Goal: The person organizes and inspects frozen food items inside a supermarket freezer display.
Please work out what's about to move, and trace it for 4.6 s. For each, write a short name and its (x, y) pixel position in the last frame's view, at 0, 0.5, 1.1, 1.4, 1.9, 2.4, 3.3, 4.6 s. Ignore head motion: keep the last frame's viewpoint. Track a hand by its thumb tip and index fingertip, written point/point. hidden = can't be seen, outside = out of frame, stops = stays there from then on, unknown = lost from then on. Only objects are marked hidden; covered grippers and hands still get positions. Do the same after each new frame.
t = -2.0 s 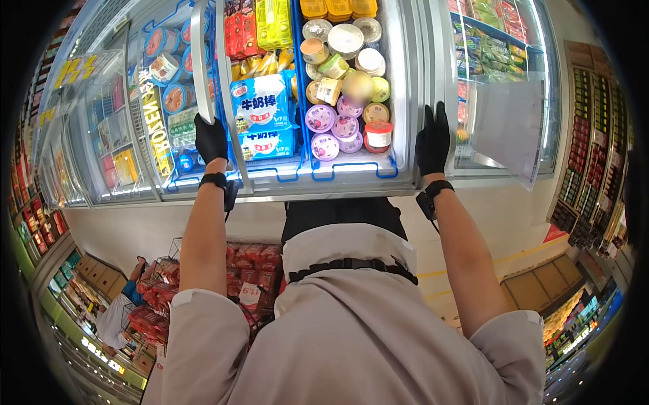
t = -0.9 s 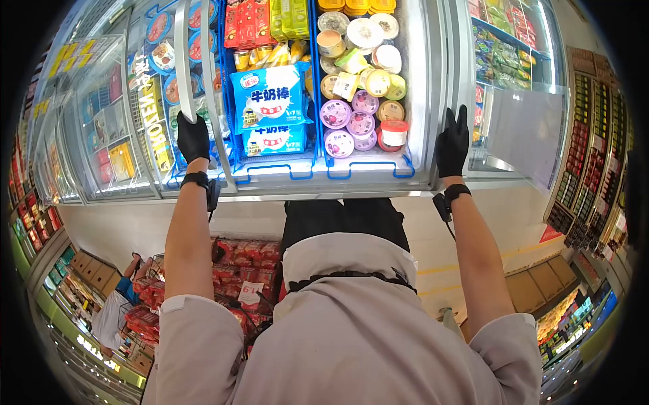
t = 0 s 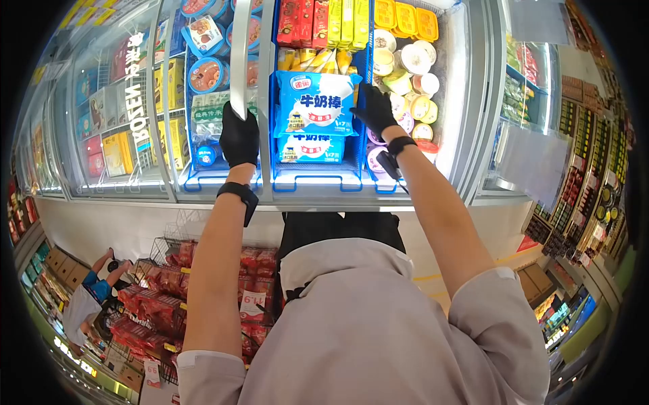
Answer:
blue bag of milk ice cream bars: (316, 103) (316, 99) (315, 99) (314, 98) (308, 92) (338, 98) (326, 97) (447, 167)
left hand: (247, 111)/(232, 101) (248, 110)/(233, 100) (247, 111)/(233, 100) (246, 112)/(231, 101) (244, 114)/(231, 103) (246, 114)/(235, 103) (248, 123)/(230, 103) (435, 191)/(422, 166)
right hand: (361, 107)/(371, 84) (317, 115)/(350, 81) (322, 113)/(351, 95) (329, 105)/(339, 102) (326, 101)/(324, 97) (351, 113)/(367, 103) (349, 112)/(356, 95) (487, 191)/(479, 176)

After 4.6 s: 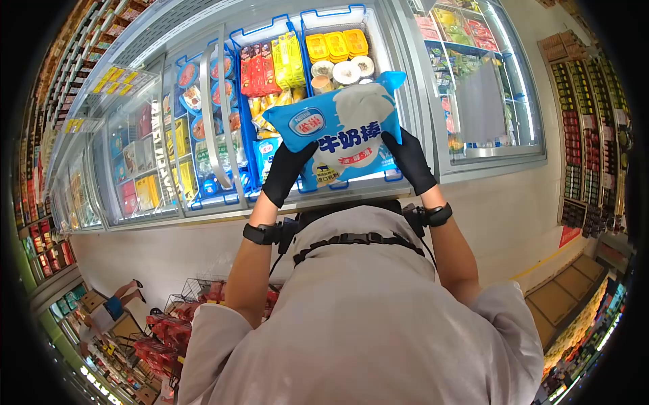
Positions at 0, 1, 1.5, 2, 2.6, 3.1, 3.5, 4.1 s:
blue bag of milk ice cream bars: (340, 132) (377, 130) (314, 134) (226, 132) (223, 128) (211, 132) (195, 149) (216, 140)
left hand: (315, 146)/(310, 135) (337, 159)/(324, 120) (272, 142)/(261, 111) (241, 157)/(236, 140) (205, 155)/(192, 133) (191, 156)/(168, 137) (196, 176)/(184, 165) (237, 206)/(212, 155)
right hand: (382, 135)/(381, 129) (390, 147)/(389, 131) (351, 126)/(350, 93) (209, 166)/(179, 123) (241, 140)/(257, 107) (246, 132)/(258, 109) (225, 135)/(224, 130) (236, 149)/(246, 114)

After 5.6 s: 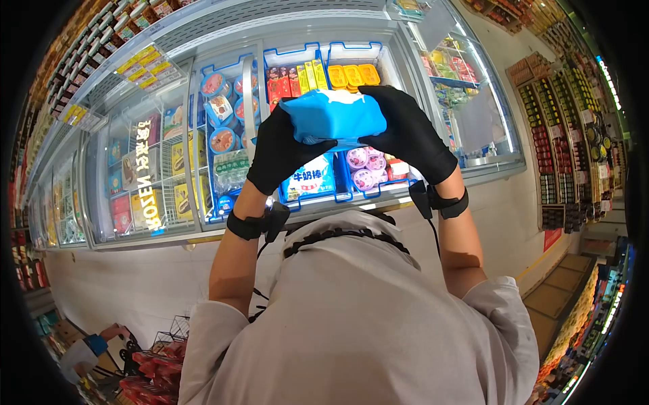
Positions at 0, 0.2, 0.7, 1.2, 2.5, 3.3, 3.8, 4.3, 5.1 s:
blue bag of milk ice cream bars: (334, 118) (323, 110) (327, 117) (331, 124) (341, 113) (331, 113) (333, 110) (336, 110) (343, 116)
left hand: (338, 148)/(315, 106) (305, 124)/(279, 98) (279, 135)/(273, 112) (304, 119)/(274, 88) (304, 120)/(263, 84) (295, 114)/(262, 87) (272, 106)/(263, 88) (267, 122)/(268, 103) (295, 139)/(281, 86)
right hand: (365, 141)/(362, 98) (376, 116)/(401, 65) (373, 129)/(375, 106) (394, 109)/(380, 99) (382, 123)/(390, 84) (379, 105)/(388, 94) (389, 100)/(395, 86) (401, 101)/(399, 83) (394, 108)/(393, 100)

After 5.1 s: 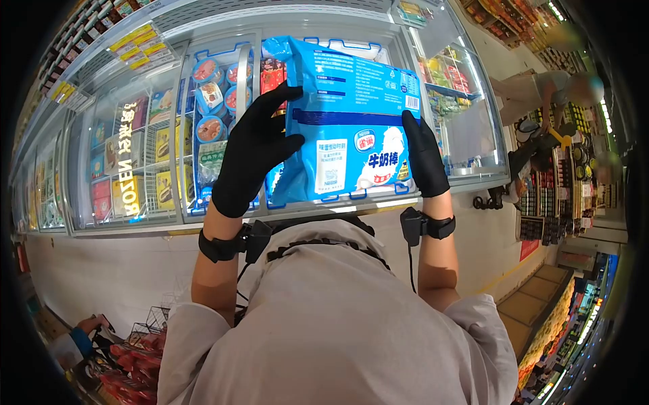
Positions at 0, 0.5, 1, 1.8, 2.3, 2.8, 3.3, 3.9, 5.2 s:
blue bag of milk ice cream bars: (347, 119) (355, 120) (372, 132) (386, 125) (428, 129) (460, 121) (444, 122) (454, 125) (490, 121)
left hand: (297, 141)/(287, 82) (319, 161)/(311, 85) (301, 133)/(281, 87) (329, 135)/(326, 80) (380, 149)/(376, 103) (450, 122)/(430, 99) (447, 119)/(435, 95) (463, 147)/(471, 118) (479, 147)/(459, 103)
right hand: (397, 116)/(395, 107) (415, 116)/(407, 105) (457, 136)/(455, 89) (462, 127)/(452, 95) (475, 132)/(461, 110) (474, 137)/(480, 116) (452, 134)/(447, 111) (461, 139)/(466, 119) (488, 153)/(515, 120)

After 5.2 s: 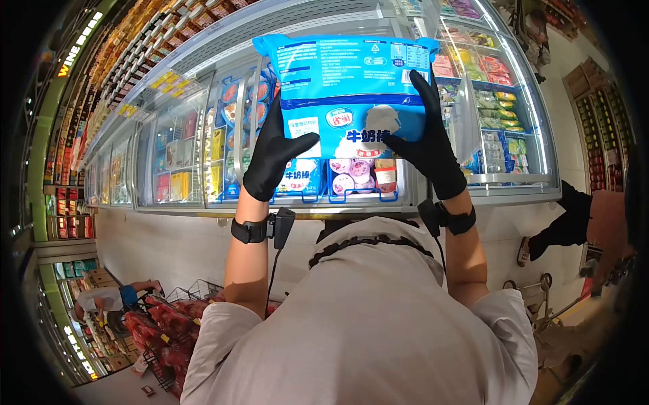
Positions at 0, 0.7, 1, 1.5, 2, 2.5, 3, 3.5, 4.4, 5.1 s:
blue bag of milk ice cream bars: (350, 96) (328, 109) (321, 110) (322, 130) (323, 149) (330, 168) (320, 155) (294, 145) (321, 150) (312, 151)
left hand: (317, 134)/(300, 91) (303, 137)/(288, 106) (311, 150)/(279, 118) (315, 169)/(285, 131) (314, 180)/(298, 144) (330, 184)/(312, 138) (279, 137)/(279, 133) (208, 140)/(228, 122) (263, 143)/(253, 116) (261, 146)/(251, 120)
right hand: (386, 141)/(407, 79) (378, 147)/(385, 111) (370, 127)/(379, 91) (310, 160)/(299, 101) (326, 164)/(319, 147) (315, 144)/(314, 133) (327, 142)/(338, 104) (360, 141)/(360, 115) (380, 125)/(384, 107) (382, 121)/(381, 102)

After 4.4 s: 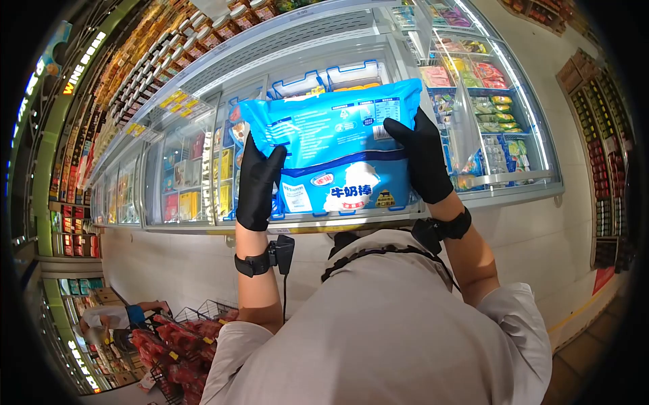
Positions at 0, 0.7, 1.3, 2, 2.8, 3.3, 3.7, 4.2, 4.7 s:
blue bag of milk ice cream bars: (335, 150) (327, 150) (326, 152) (320, 154) (324, 153) (329, 149) (326, 146) (320, 143) (333, 123)
left hand: (281, 146)/(270, 123) (279, 147)/(268, 126) (257, 139)/(263, 127) (254, 136)/(262, 126) (259, 133)/(267, 123) (262, 127)/(269, 118) (255, 125)/(261, 117) (255, 124)/(258, 120) (275, 125)/(277, 114)
right hand: (387, 123)/(388, 109) (388, 119)/(385, 105) (379, 126)/(379, 112) (367, 123)/(367, 116) unknown

